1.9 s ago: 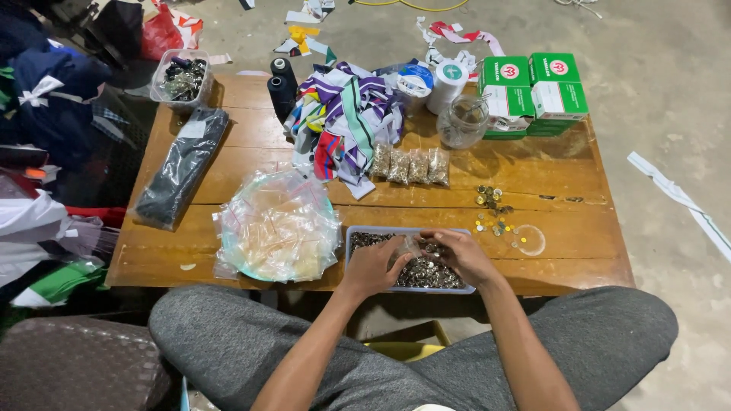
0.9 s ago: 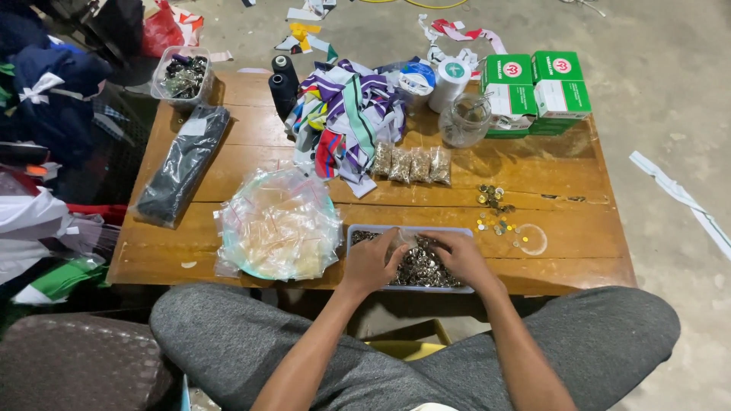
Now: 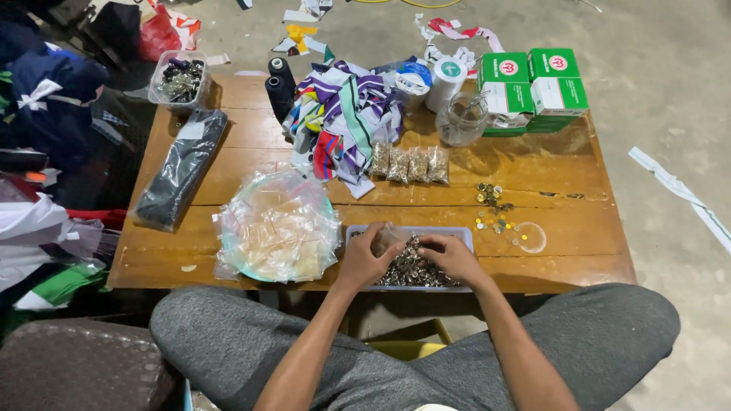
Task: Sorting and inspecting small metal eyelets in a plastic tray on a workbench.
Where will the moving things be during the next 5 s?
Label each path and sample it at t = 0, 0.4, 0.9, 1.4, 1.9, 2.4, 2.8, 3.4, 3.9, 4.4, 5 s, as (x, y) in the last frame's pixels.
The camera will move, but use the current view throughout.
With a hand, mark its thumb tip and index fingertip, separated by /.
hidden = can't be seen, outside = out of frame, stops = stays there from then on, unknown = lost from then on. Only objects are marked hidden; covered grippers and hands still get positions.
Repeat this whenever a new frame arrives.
left hand: (405, 248)/(393, 231) (394, 236)/(391, 234) (392, 242)/(388, 232) (396, 246)/(390, 236) (403, 254)/(398, 240) (399, 248)/(392, 235) (402, 254)/(397, 238) (398, 249)/(397, 234) (400, 251)/(395, 236) stops
right hand: (419, 256)/(413, 244) (441, 254)/(418, 240) (410, 261)/(412, 240) (416, 249)/(417, 245) (414, 242)/(407, 239) (417, 253)/(412, 246) (420, 248)/(415, 241) (416, 260)/(411, 254) (414, 262)/(411, 254) (415, 256)/(414, 251) (423, 237)/(417, 236)

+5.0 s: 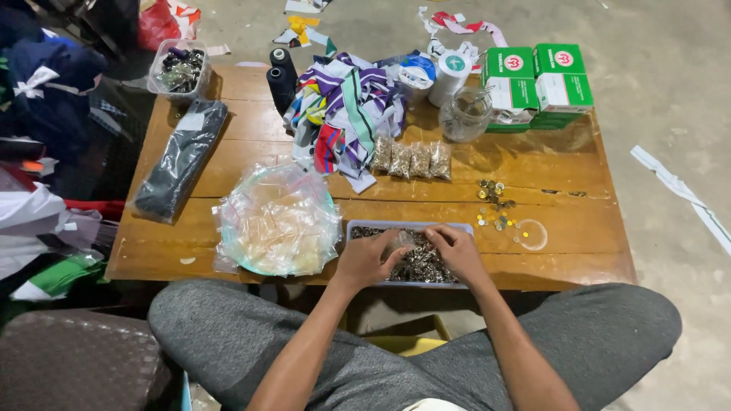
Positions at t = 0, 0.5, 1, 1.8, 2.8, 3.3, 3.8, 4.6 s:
right hand: (426, 234)/(420, 233) (422, 259)/(415, 248) (428, 250)/(421, 244) (425, 250)/(422, 235) (417, 256)/(412, 246) (428, 241)/(422, 237) (433, 236)/(435, 228) (427, 238)/(425, 232)

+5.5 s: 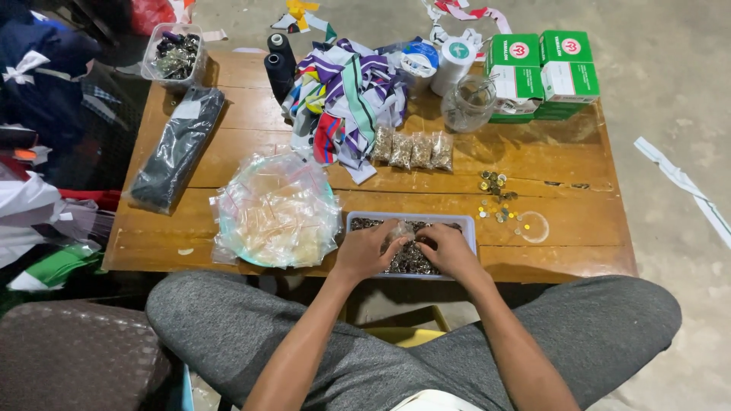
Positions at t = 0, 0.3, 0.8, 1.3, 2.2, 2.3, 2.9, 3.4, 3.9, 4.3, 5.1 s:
small clear plastic bag: (402, 232) (402, 231) (402, 233) (400, 233) (401, 233) (401, 233) (402, 237) (380, 213) (385, 222) (388, 229) (391, 233)
left hand: (403, 243)/(398, 225) (403, 243)/(398, 225) (402, 242)/(398, 226) (403, 242)/(398, 226) (404, 243)/(399, 224) (405, 243)/(400, 225) (403, 248)/(403, 229) (396, 223)/(387, 207) (403, 238)/(390, 209) (402, 245)/(394, 219) (404, 248)/(395, 241)
right hand: (420, 247)/(416, 237) (421, 246)/(419, 238) (419, 243)/(415, 233) (417, 245)/(414, 234) (433, 236)/(423, 225) (435, 235)/(426, 222) (421, 236)/(413, 223) (445, 231)/(435, 221) (424, 247)/(417, 235) (423, 241)/(416, 228) (425, 246)/(421, 236)

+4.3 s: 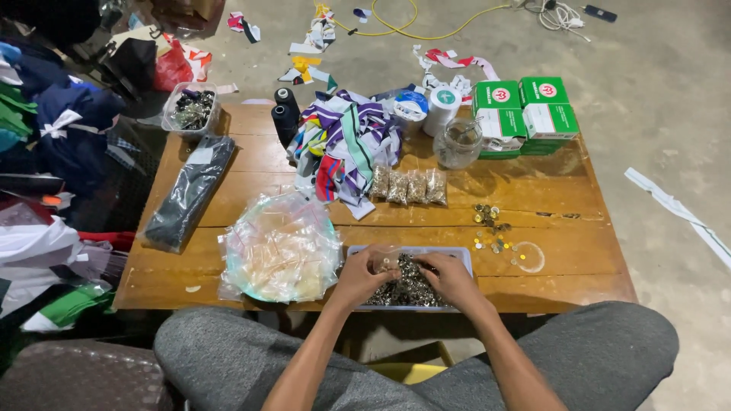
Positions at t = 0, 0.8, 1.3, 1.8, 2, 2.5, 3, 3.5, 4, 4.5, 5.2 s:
small clear plastic bag: (386, 260) (389, 264) (388, 263) (388, 264) (389, 265) (389, 265) (389, 266) (391, 267) (405, 282) stops
handful of small metal eyelets: hidden hidden hidden (423, 268) (424, 265) (428, 259) (425, 261) (421, 266) (415, 271) (412, 274) (410, 275)
left hand: (400, 275)/(392, 251) (401, 278)/(393, 271) (400, 268)/(394, 267) (405, 269)/(390, 278) (407, 272)/(391, 280) (406, 273)/(394, 276) (405, 273)/(394, 278) (407, 274)/(394, 281) (412, 296)/(405, 270) stops
right hand: (421, 271)/(414, 259) (424, 276)/(419, 267) (422, 271)/(418, 264) (424, 270)/(422, 257) (424, 267)/(422, 255) (436, 258)/(426, 249) (429, 262)/(425, 250) (424, 267)/(424, 257) (414, 272)/(416, 259) (416, 279)/(408, 268) (414, 282)/(404, 273)

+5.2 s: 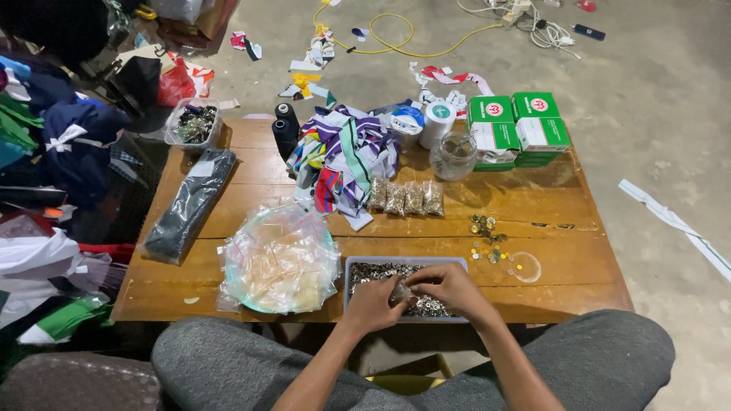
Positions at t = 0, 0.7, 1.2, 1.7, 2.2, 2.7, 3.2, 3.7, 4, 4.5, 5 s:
small clear plastic bag: (400, 292) (402, 291) (403, 289) (401, 288) (401, 284) (398, 284) (392, 278) stops
left hand: (409, 305)/(404, 283) (409, 305)/(399, 290) (413, 303)/(397, 297) (414, 302)/(402, 287) (410, 302)/(400, 280) (409, 298)/(400, 287) (405, 280)/(400, 279) (402, 273)/(398, 266) stops
right hand: (412, 292)/(402, 283) (420, 286)/(408, 276) (422, 268)/(417, 268) (442, 276)/(427, 261) (419, 278)/(409, 270) (415, 276)/(415, 261) (422, 274)/(413, 257) (425, 284)/(421, 273) (426, 286)/(420, 274) (427, 275)/(417, 262) (423, 275)/(416, 263)

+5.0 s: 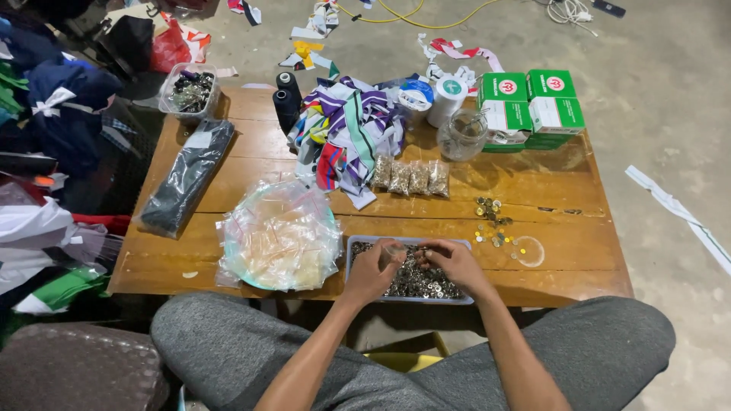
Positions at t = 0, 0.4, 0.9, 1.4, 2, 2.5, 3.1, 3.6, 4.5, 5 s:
right hand: (425, 257)/(418, 245) (423, 255)/(418, 244) (421, 264)/(425, 251) (418, 268)/(416, 259) (418, 268)/(413, 260) (416, 277)/(412, 259) (416, 266)/(415, 260) (428, 256)/(419, 246) (425, 262)/(423, 253) (428, 257)/(428, 253)

